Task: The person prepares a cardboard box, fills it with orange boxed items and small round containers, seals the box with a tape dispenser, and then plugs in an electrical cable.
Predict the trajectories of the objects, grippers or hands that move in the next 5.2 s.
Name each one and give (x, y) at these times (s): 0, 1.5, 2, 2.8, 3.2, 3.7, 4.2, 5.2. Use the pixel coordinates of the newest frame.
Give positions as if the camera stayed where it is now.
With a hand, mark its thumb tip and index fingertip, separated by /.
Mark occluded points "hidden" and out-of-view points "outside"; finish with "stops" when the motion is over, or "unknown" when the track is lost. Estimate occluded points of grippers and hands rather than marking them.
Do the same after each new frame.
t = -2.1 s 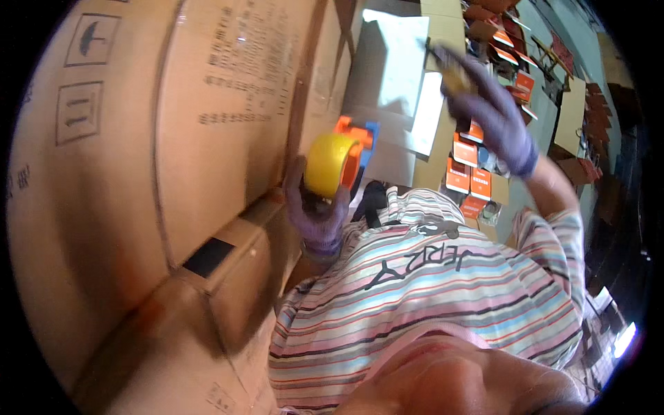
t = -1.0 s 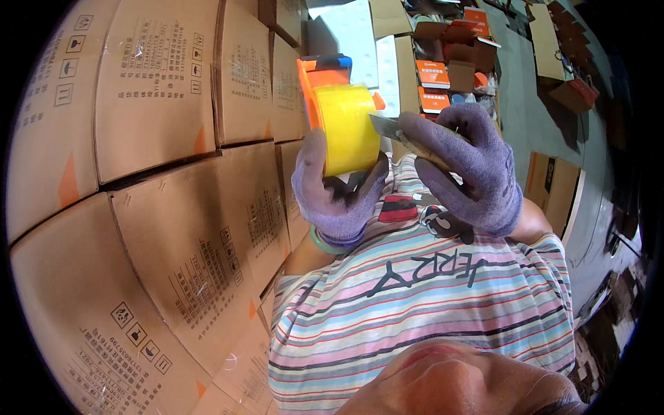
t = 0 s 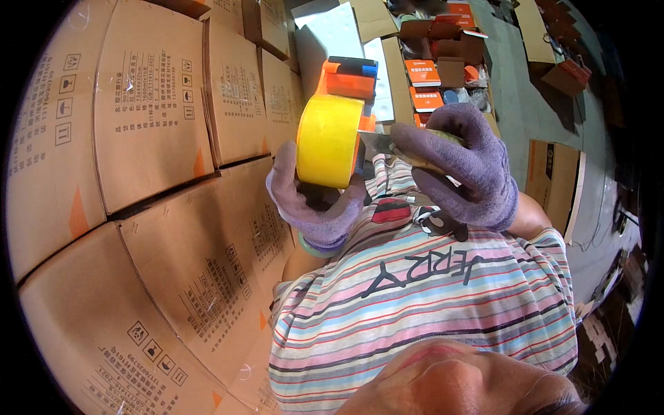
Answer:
orange and blue tape dispenser with yellow tape: (335, 127) (358, 146) (353, 134) (316, 123) (321, 125) (336, 134) (328, 121) (251, 129)
small knife with yellowish handle: (409, 145) (417, 158) (416, 139) (389, 142) (383, 142) (377, 146) (367, 85) outside
left hand: (351, 179)/(290, 141) (364, 195)/(321, 136) (362, 174)/(275, 123) (349, 158)/(259, 154) (348, 168)/(253, 147) (362, 185)/(270, 128) (347, 166)/(262, 120) (255, 147)/(212, 138)
right hand: (422, 175)/(403, 134) (428, 186)/(405, 153) (433, 165)/(416, 119) (400, 173)/(374, 131) (394, 174)/(367, 134) (390, 176)/(363, 137) (385, 83)/(356, 77) unknown

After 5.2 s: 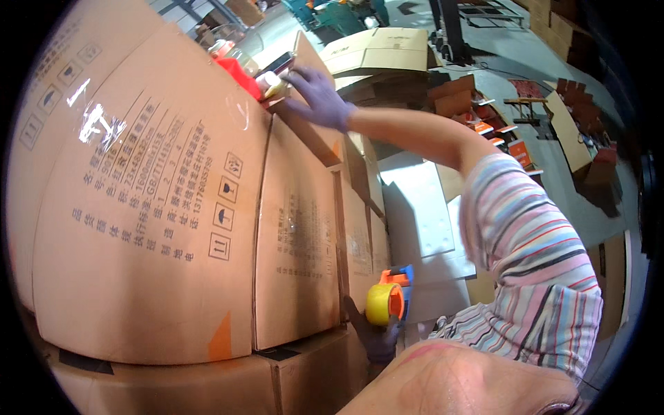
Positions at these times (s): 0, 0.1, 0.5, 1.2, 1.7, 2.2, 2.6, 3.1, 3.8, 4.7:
orange and blue tape dispenser with yellow tape: (389, 298) (398, 298) (538, 293) (595, 371) hidden hidden hidden (622, 241) (614, 247) (615, 237)
left hand: (394, 314)/(347, 300) (396, 314)/(357, 293) (526, 297)/(527, 258) (601, 328)/(601, 321) unknown
right hand: (288, 102)/(285, 76) (346, 172)/(337, 160) (552, 304)/(528, 282) (586, 378)/(595, 372) unknown

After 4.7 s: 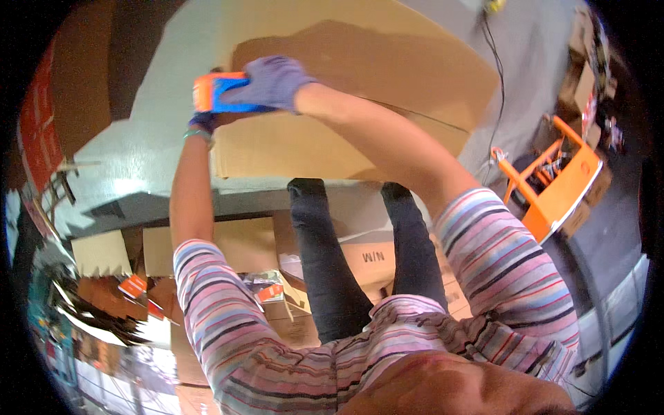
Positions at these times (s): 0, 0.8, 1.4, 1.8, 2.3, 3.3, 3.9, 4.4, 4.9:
orange and blue tape dispenser with yellow tape: (226, 92) (477, 144) (436, 154) (390, 228) (372, 207) (418, 213) (187, 1) hidden outside
large plain cardboard carton: (348, 93) (348, 93) (348, 93) (348, 93) (342, 96) (457, 115) stops
cardboard carton of orange boxed containers: (67, 93) (67, 93) (67, 93) (67, 93) (67, 93) (67, 93) (34, 111) (27, 134) (41, 97)
left hand: (207, 82)/(191, 81) (393, 128)/(412, 89) (442, 153)/(440, 139) (245, 77)/(222, 58) (170, 49)/(175, 64) (144, 116)/(140, 116) (88, 141)/(103, 144) (76, 150)/(87, 149) (114, 136)/(127, 137)
right hand: (227, 104)/(259, 90) (482, 148)/(483, 142) (438, 154)/(441, 158) (391, 214)/(392, 219) (382, 191)/(372, 179) (418, 199)/(432, 196) outside unknown

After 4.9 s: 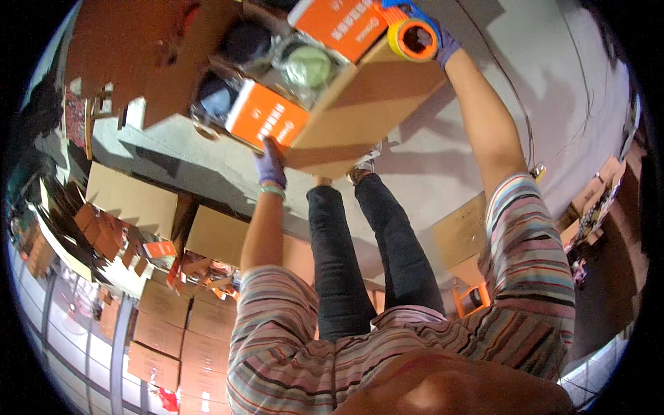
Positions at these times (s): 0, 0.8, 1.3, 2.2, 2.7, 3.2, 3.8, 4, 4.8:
orange and blue tape dispenser with yellow tape: (411, 29) (386, 209) (377, 188) (350, 128) (379, 162) (400, 175) (357, 118) (367, 119) (374, 118)
cardboard carton of orange boxed containers: (290, 73) (305, 97) (304, 104) (272, 62) (215, 65) (219, 67) (235, 61) (235, 69) (229, 66)
left hand: (265, 137)/(263, 138) (202, 161)/(206, 152) (330, 73)/(329, 44) (247, 73)/(267, 52) (274, 140)/(284, 110) (307, 177)/(326, 164) (182, 153)/(177, 127) (73, 106)/(71, 102) (186, 44)/(190, 18)
right hand: (408, 16)/(396, 15) (387, 202)/(395, 201) (316, 182)/(321, 177) (315, 128)/(326, 124) (349, 173)/(368, 159) (363, 181)/(384, 168) (334, 124)/(344, 104) (344, 128)/(349, 112) (350, 130)/(355, 112)

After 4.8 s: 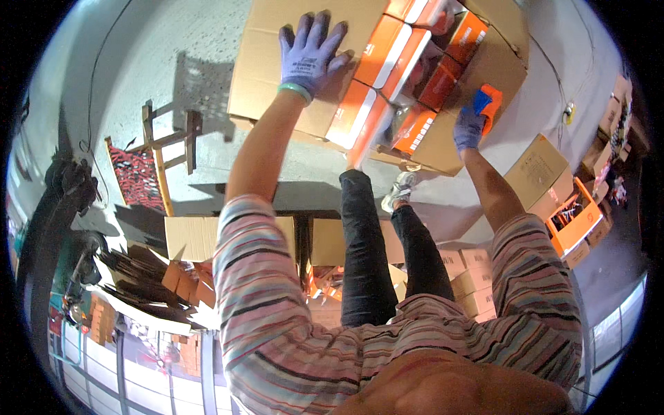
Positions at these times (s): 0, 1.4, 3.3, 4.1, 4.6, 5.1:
orange and blue tape dispenser with yellow tape: (487, 107) (472, 106) (528, 97) (530, 65) (530, 42) (464, 45)
cardboard carton of orange boxed containers: (379, 73) (402, 86) (451, 41) (474, 35) (410, 63) (412, 59)
left hand: (344, 51)/(346, 23) (195, 149)/(219, 137) (405, 79)/(401, 68) (382, 50)/(369, 26) (437, 76)/(447, 55) (275, 18)/(225, 26)
right hand: (470, 119)/(470, 103) (453, 112)/(463, 98) (525, 112)/(534, 95) (534, 43)/(524, 37) (536, 48)/(538, 38) (460, 59)/(473, 40)

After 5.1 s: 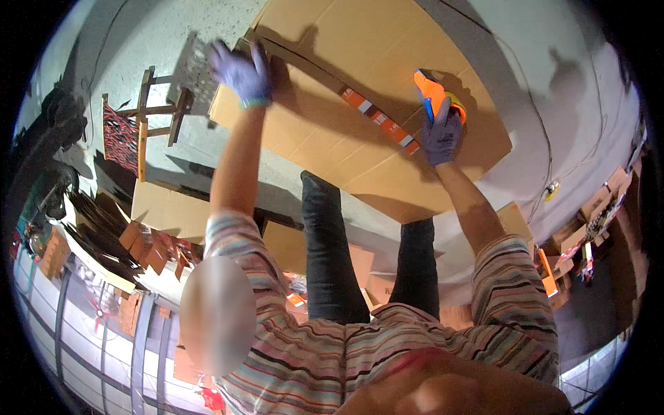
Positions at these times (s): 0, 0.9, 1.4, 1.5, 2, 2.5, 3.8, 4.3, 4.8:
orange and blue tape dispenser with yellow tape: (437, 100) (378, 5) (348, 99) (349, 97) (322, 79) (305, 70) (454, 224) (454, 214) (464, 218)
cardboard carton of orange boxed containers: (363, 109) (319, 102) (311, 95) (311, 95) (311, 95) (311, 95) (431, 135) (429, 140) (402, 125)
left hand: (259, 43)/(217, 39) (272, 23)/(256, 26) (269, 30)/(269, 21) (285, 38)/(309, 54) (252, 27)/(252, 34) (251, 24)/(230, 19) (471, 108)/(471, 96) (418, 184)/(453, 147) (399, 173)/(437, 153)
right hand: (429, 112)/(447, 97) (388, 20)/(394, 20) (354, 110)/(362, 93) (357, 109)/(364, 92) (331, 95)/(347, 89) (315, 79)/(329, 80) (459, 235)/(466, 228) (459, 227)/(464, 221) (469, 230)/(471, 225)

